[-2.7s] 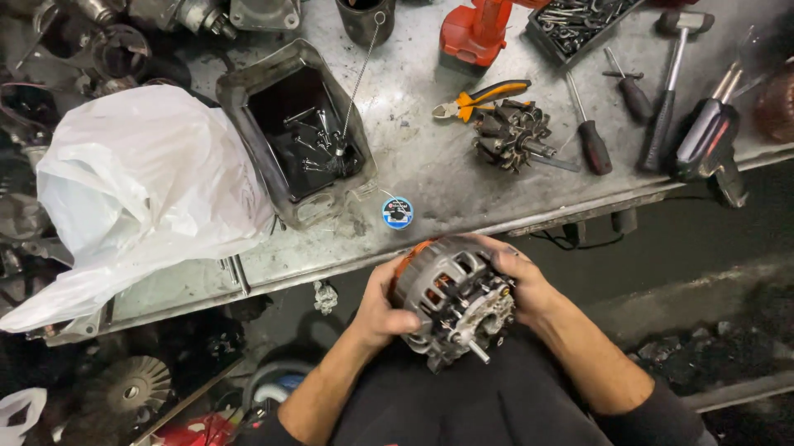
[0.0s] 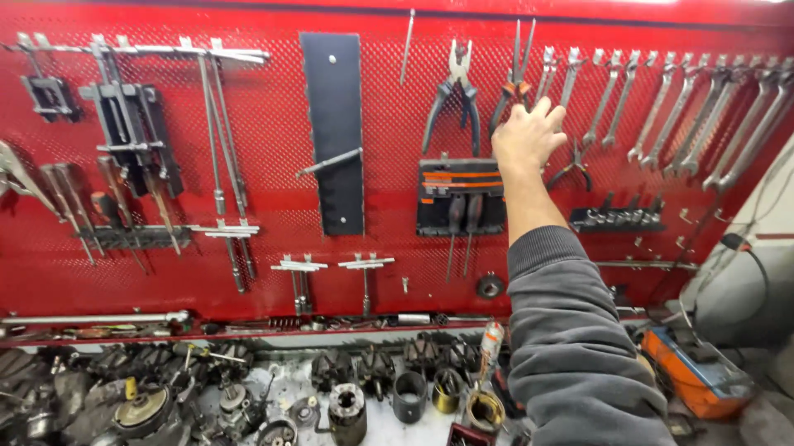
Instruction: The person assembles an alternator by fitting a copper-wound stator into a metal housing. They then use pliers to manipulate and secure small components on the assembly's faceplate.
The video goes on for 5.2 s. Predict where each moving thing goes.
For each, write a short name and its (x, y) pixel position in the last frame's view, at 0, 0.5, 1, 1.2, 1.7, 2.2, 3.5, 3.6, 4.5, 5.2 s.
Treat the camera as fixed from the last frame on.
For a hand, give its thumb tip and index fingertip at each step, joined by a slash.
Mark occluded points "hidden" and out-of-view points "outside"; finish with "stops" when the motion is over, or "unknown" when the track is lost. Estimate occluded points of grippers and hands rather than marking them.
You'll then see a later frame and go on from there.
long-nose pliers with orange and black handles: (515, 89) (581, 56) (483, 362) outside outside outside outside outside hidden outside
right hand: (505, 126)/(519, 117) (530, 75)/(567, 78) (483, 389)/(475, 351) outside outside outside unknown

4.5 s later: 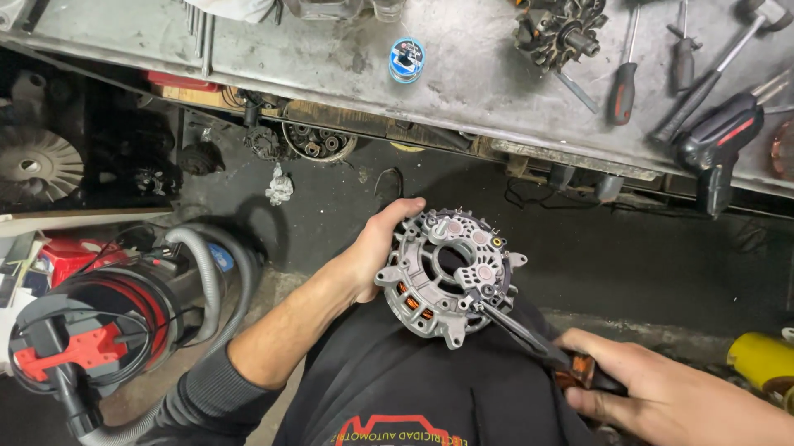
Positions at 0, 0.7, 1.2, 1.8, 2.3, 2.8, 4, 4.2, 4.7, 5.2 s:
silver alternator housing with faceplate: (447, 273) (453, 258) (453, 204) (502, 150) (520, 116) (530, 108) (512, 127) stops
copper-wound stator ring: (416, 304) (422, 288) hidden hidden hidden hidden hidden hidden hidden hidden
long-nose pliers with orange and black handles: (571, 365) (571, 341) (579, 299) (590, 232) (562, 230) (543, 236) (514, 203) (515, 203) (506, 206) (549, 181)
left hand: (417, 203)/(451, 233) (425, 184)/(459, 215) (394, 154)/(441, 161) (469, 118)/(477, 106) (500, 80)/(483, 42) (524, 157)/(550, 87) (508, 134)/(482, 115) (505, 133)/(479, 115) (506, 135)/(476, 115) (505, 135)/(482, 110)
right hand: (565, 397)/(558, 366) (600, 374)/(576, 325) (574, 331)/(568, 301) (567, 242)/(575, 232) (551, 240)/(551, 236) (538, 245)/(530, 239) (514, 215)/(497, 203) (513, 214)/(498, 205) (500, 211)/(493, 203) (539, 206)/(540, 206)

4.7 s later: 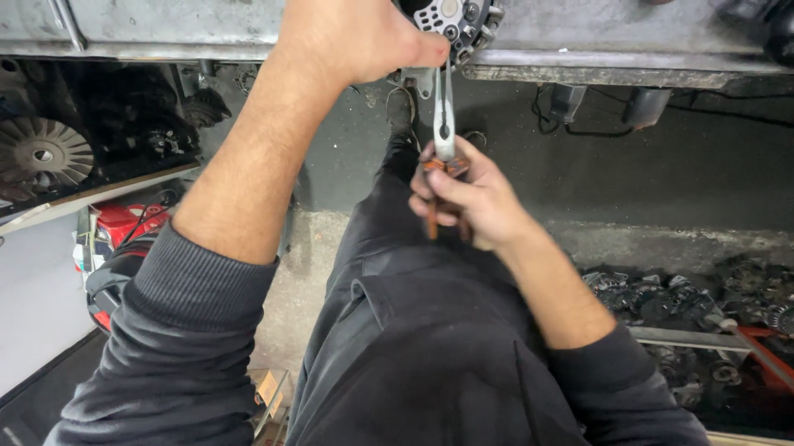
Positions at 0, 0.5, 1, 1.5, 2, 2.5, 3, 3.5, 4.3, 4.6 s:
silver alternator housing with faceplate: (452, 25) (451, 24) (439, 5) outside outside outside outside outside outside outside
long-nose pliers with orange and black handles: (444, 159) (519, 110) (446, 159) (464, 188) (496, 180) (452, 157) (460, 147) (461, 142) (510, 113) (594, 72)
left hand: (440, 45)/(394, 18) (436, 45)/(399, 6) (426, 57)/outside (427, 115)/outside (393, 87)/outside (387, 86)/outside (408, 83)/outside (403, 88)/outside (379, 79)/outside (385, 90)/outside
right hand: (432, 169)/(428, 155) (503, 152)/(509, 148) (413, 188)/(420, 185) (449, 208)/(442, 189) (484, 194)/(468, 191) (444, 173)/(427, 168) (446, 163)/(431, 152) (447, 159)/(431, 149) (492, 134)/(477, 118) (579, 89)/(598, 40)

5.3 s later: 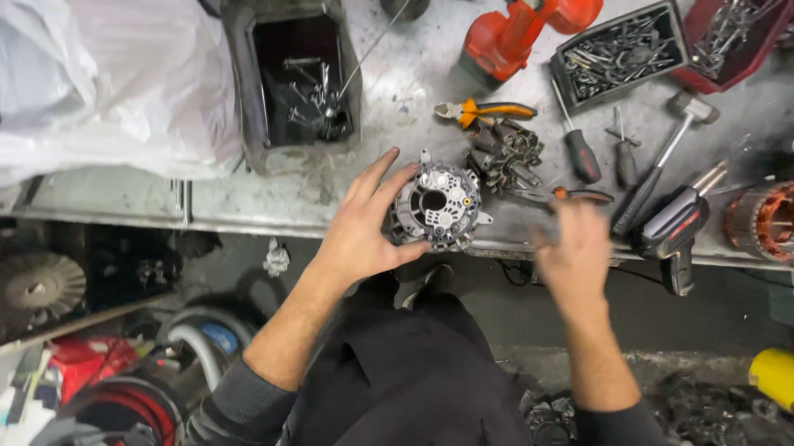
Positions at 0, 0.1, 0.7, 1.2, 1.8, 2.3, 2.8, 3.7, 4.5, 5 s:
silver alternator housing with faceplate: (439, 204) (440, 207) (453, 207) (458, 211) (380, 275) (318, 374) (326, 417) (333, 416) stops
copper-wound stator ring: hidden hidden hidden (483, 231) (513, 282) (522, 305) (514, 306) (504, 307) (529, 314) (530, 314)
left hand: (423, 247)/(414, 165) (426, 247)/(423, 156) (476, 232)/(440, 144) (460, 228)/(454, 156) (345, 260)/(402, 227) (297, 281)/(346, 307) (445, 344)/(451, 347) (457, 353)/(470, 341) (453, 347)/(454, 337) (457, 334)/(461, 331)
right hand: (533, 230)/(555, 202) (493, 238)/(510, 221) (506, 225)/(486, 224) (493, 231)/(507, 211) (557, 291)/(540, 228) (532, 329)/(553, 259) (481, 345)/(543, 276) (505, 338)/(533, 269) (476, 350)/(560, 302) (481, 352)/(558, 320)

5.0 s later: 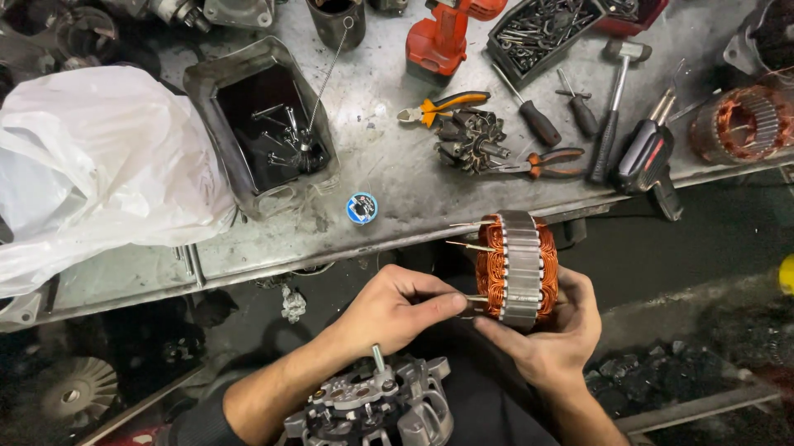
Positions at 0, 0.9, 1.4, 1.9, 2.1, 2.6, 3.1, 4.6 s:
silver alternator housing with faceplate: (370, 404) (367, 401) (370, 408) (367, 402) (364, 403) (368, 396) (373, 399) (303, 327)
copper-wound stator ring: (516, 270) (518, 301) (527, 313) (531, 259) (509, 270) (488, 244) (491, 234) (602, 238)
left hand: (457, 305)/(463, 304) (441, 276)/(458, 288) (457, 301)/(462, 304) (448, 294)/(454, 251) (451, 326)/(457, 245) (443, 271)/(459, 268) (462, 298)/(476, 263) (262, 334)/(318, 273)
right hand: (485, 317)/(543, 269) (502, 370)/(514, 308) (520, 374)/(520, 359) (560, 300)/(572, 237) (578, 291)/(545, 242) (532, 266)/(506, 221) (521, 252)/(499, 225) (607, 329)/(605, 274)

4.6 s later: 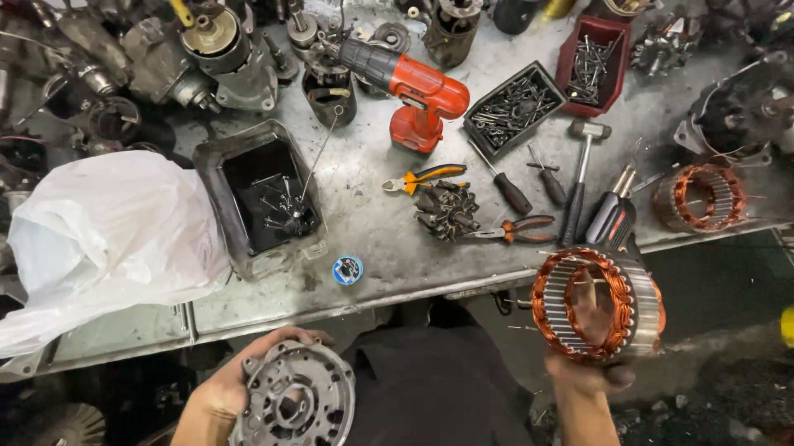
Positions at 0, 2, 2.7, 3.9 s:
silver alternator housing with faceplate: (294, 396) (403, 407) (425, 409) (426, 410)
copper-wound stator ring: (595, 306) (542, 437) (445, 430) (433, 421)
left hand: (254, 404)/(313, 341) (416, 342)/(399, 341) outside/(425, 343) outside/(421, 346)
right hand: (609, 403)/(603, 343) outside outside/(473, 426) outside/(500, 362)

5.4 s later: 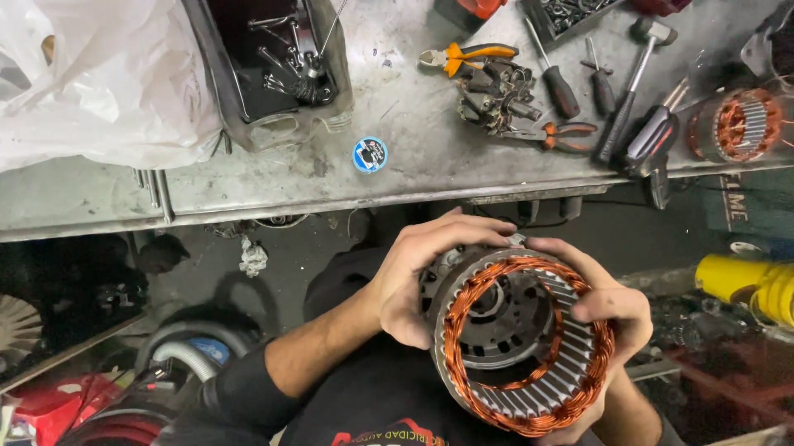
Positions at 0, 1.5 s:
copper-wound stator ring: (521, 341) (512, 324)
left hand: (423, 350)/(499, 236) (463, 393)/(498, 234)
right hand: (591, 371)/(583, 299) (550, 331)/(565, 304)

